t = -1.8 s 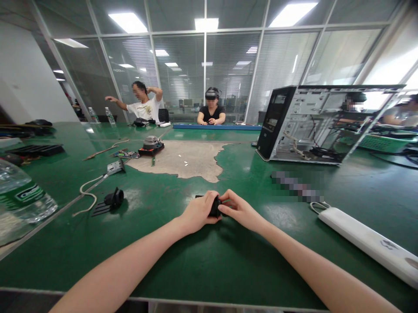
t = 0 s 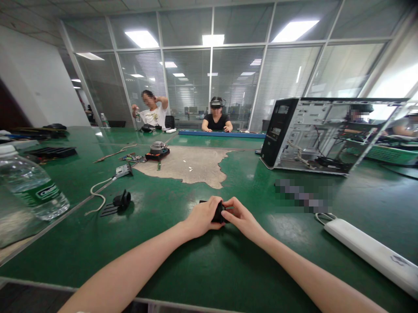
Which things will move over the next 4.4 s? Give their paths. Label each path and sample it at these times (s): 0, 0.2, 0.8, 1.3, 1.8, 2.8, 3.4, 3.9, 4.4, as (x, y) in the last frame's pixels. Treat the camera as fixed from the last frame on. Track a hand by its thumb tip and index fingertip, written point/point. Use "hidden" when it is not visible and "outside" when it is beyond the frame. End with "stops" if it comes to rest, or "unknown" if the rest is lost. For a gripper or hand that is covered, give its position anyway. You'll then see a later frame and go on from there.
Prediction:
right hand: (223, 213)/(225, 210) (222, 211)/(224, 207) (222, 213)/(223, 208) (222, 212)/(223, 207) (223, 213)/(223, 208) (223, 212)/(224, 206) (223, 215)/(224, 209) (224, 214)/(223, 208) (228, 211)/(230, 202)

